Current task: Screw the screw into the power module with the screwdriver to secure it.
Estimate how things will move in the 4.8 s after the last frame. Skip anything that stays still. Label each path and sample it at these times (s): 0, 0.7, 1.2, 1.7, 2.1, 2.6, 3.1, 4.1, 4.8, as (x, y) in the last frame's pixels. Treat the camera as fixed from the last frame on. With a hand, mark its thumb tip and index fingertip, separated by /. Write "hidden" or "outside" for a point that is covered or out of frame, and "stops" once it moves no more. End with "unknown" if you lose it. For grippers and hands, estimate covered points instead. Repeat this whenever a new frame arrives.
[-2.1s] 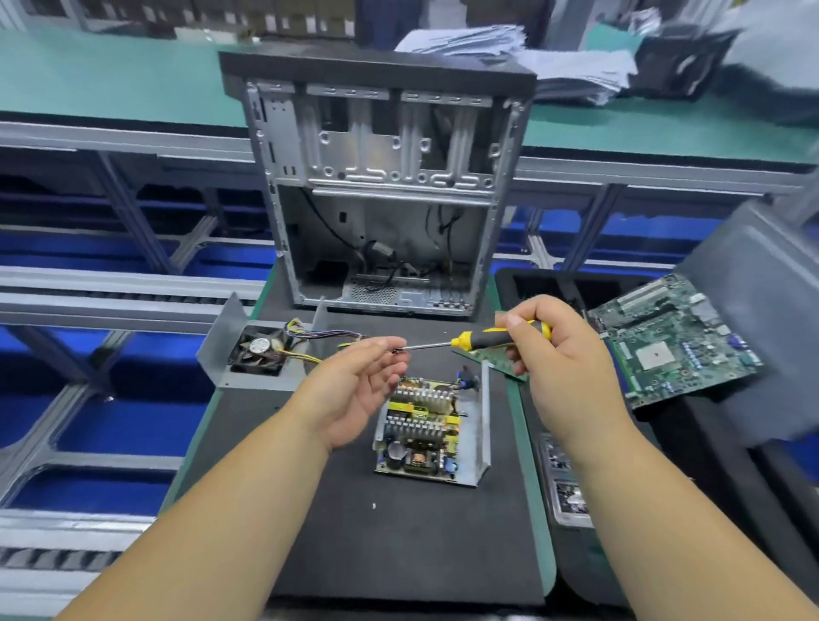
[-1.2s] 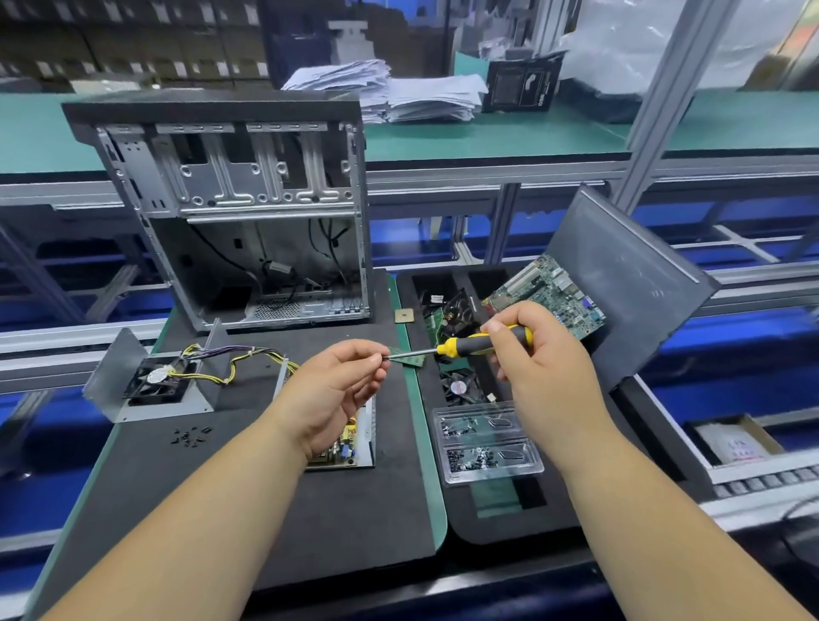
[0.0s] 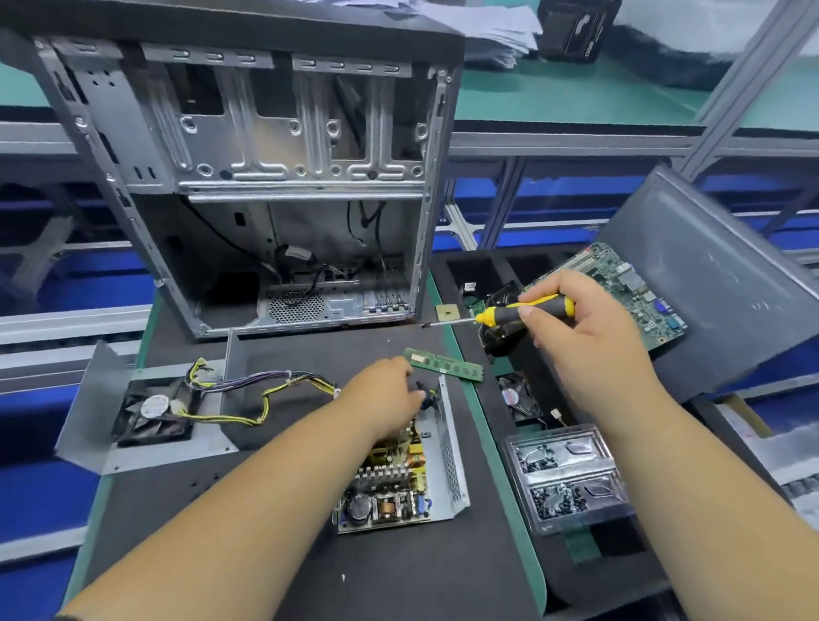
yellow and black screwdriver: (499, 315) (499, 306) (457, 340) (440, 361) (437, 364) (434, 366) (430, 368) (421, 374) (421, 377)
left hand: (422, 390)/(408, 368) (418, 413)/(432, 416) (410, 401)/(414, 393) (400, 439)/(395, 418) stops
right hand: (525, 308)/(525, 306) (520, 296)/(521, 293) (466, 332)/(467, 329) (444, 352)/(445, 349) (438, 356)/(442, 352) (436, 356)/(438, 353) (432, 358)/(434, 353) (408, 361)/(427, 349) (408, 353)/(397, 330)

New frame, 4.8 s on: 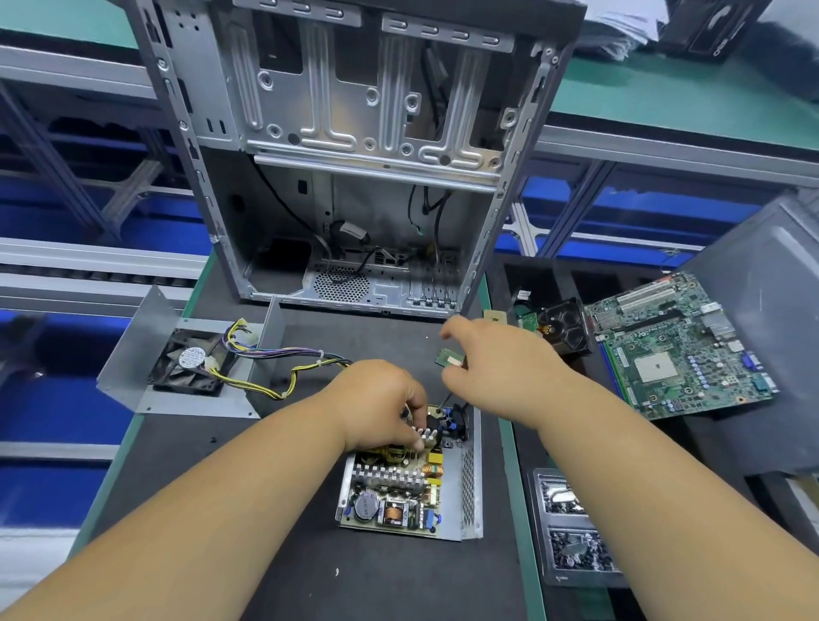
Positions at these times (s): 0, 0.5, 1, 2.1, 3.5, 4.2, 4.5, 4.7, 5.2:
right hand: (446, 359)/(439, 332) (448, 351)/(464, 345) (443, 354)/(451, 337) (446, 357)/(444, 323) (452, 366)/(444, 337) (459, 364)/(446, 339) (453, 359)/(453, 338) (445, 364)/(462, 355) (447, 357)/(466, 348)

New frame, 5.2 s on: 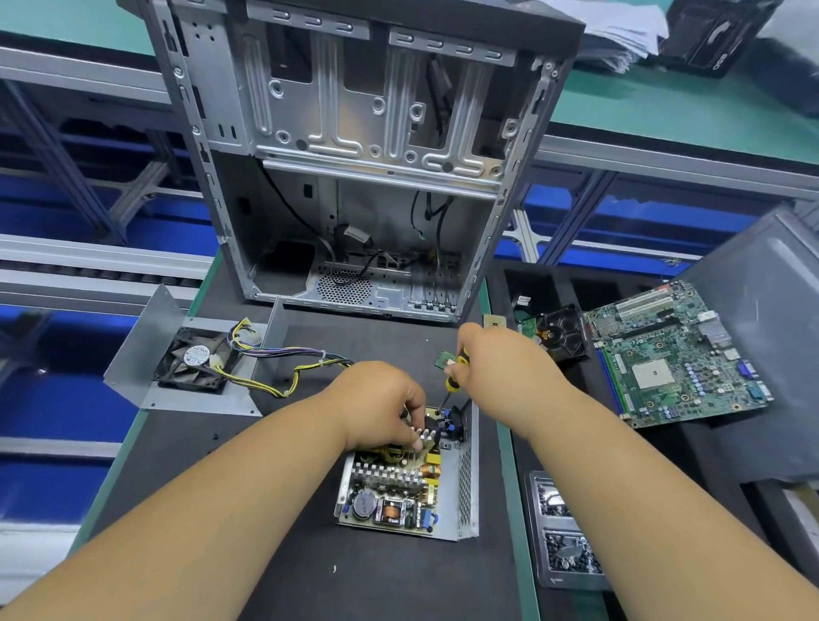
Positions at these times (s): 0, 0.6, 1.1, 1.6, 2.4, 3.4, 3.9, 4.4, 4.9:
yellow and black screwdriver: (456, 380) (462, 376) (367, 340) (220, 403) (254, 378) (267, 384) (304, 352) (350, 343) (396, 338)
small black screw: hidden hidden hidden hidden hidden hidden (234, 370) (273, 354) (338, 340)
left hand: (423, 444)/(417, 424) (428, 438)/(423, 415) (229, 370)/(223, 381) (163, 448)/(165, 444) (207, 431)/(214, 434) (181, 414)/(197, 416) (223, 359)/(235, 357) (269, 350)/(275, 349) (332, 337)/(338, 336)
right hand: (446, 358)/(465, 351) (461, 346)/(479, 351) (384, 320)/(384, 325) (229, 390)/(228, 391) (264, 366)/(264, 364) (277, 372)/(276, 369) (336, 331)/(327, 336) (385, 323)/(376, 331) (428, 334)/(417, 328)

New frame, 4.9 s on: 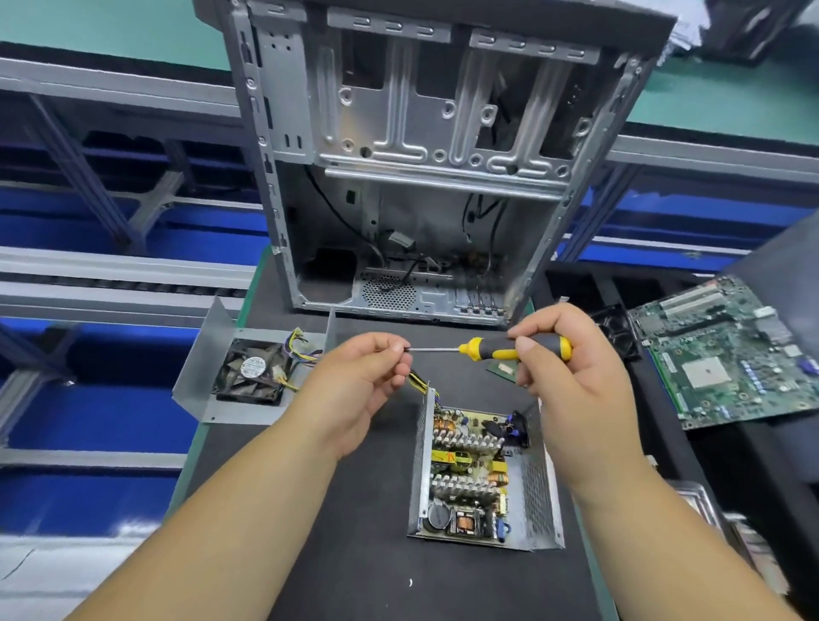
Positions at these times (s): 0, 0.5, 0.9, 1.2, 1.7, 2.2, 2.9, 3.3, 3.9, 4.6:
yellow and black screwdriver: (488, 348) (601, 385) (717, 430) (776, 466) (788, 498) outside (684, 451) (683, 456) (626, 456) (569, 435)
power module circuit board in metal tray: (481, 474) (481, 474) (481, 474) (474, 473) (478, 480) (493, 489) (480, 481) (485, 481) stops
small black screw: (407, 350) (494, 376) (587, 409) (650, 449) (669, 475) (705, 479) (587, 431) (590, 440) (563, 465) hidden
left hand: (399, 347)/(407, 346) (478, 372)/(501, 377) (587, 393)/(591, 382) (438, 448)/(391, 441) (427, 473)/(416, 493) (496, 426)/(480, 420) (521, 431)/(497, 417) (516, 425)/(496, 417) (518, 407)/(501, 415) (528, 419)/(495, 430)
right hand: (522, 343)/(510, 337) (654, 374)/(635, 377) (777, 421)/(756, 428) outside outside outside (726, 442)/(725, 449) (719, 452)/(720, 456) (632, 448)/(643, 451) (568, 422)/(580, 425)

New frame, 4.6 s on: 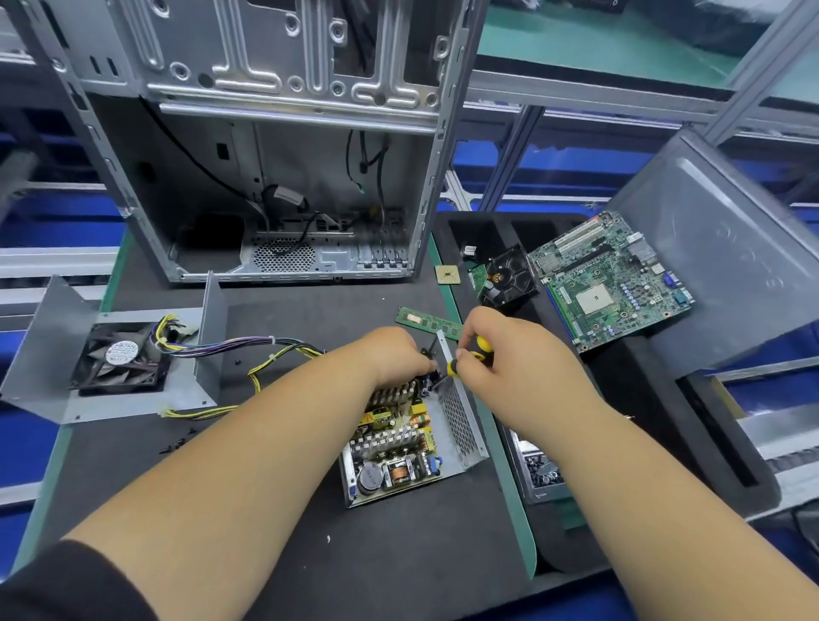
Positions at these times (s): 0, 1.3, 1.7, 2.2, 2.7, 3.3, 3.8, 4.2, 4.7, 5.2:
yellow and black screwdriver: (461, 362) (446, 367) (442, 368) stops
right hand: (459, 351)/(469, 351) (437, 353)/(451, 337) (437, 345)/(432, 315) (447, 348)/(458, 333) (431, 335)/(458, 335) (437, 324)/(458, 345) (437, 342)/(444, 328) (453, 358)/(460, 343) (437, 335)/(457, 341) (434, 330)/(461, 338)

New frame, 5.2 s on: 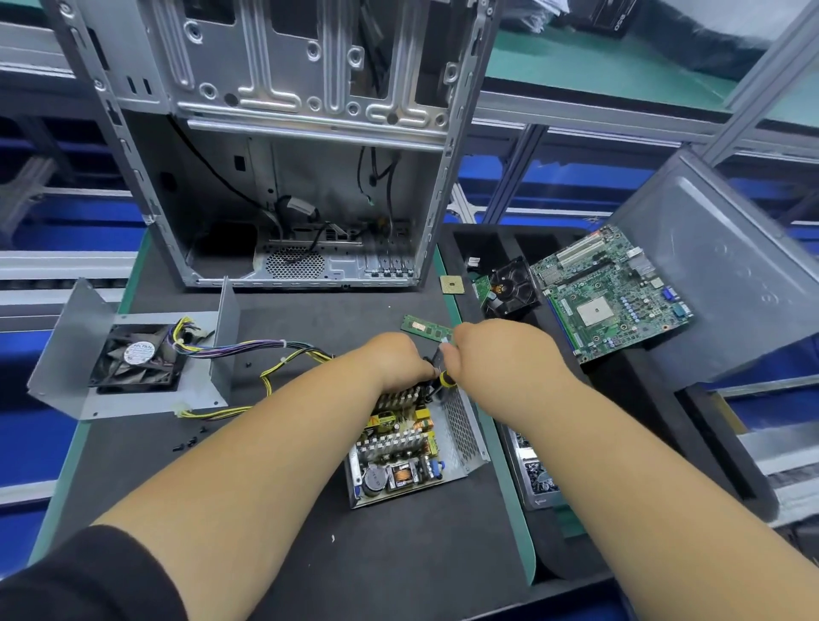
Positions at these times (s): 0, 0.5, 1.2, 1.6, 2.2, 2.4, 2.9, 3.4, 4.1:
right hand: (439, 337)/(465, 346) (445, 355)/(445, 337) (440, 356)/(467, 348) (448, 359)/(451, 338) (443, 356)/(457, 341) (447, 355)/(459, 349) (446, 361)/(463, 344) (444, 352)/(462, 351) (449, 355)/(465, 350)

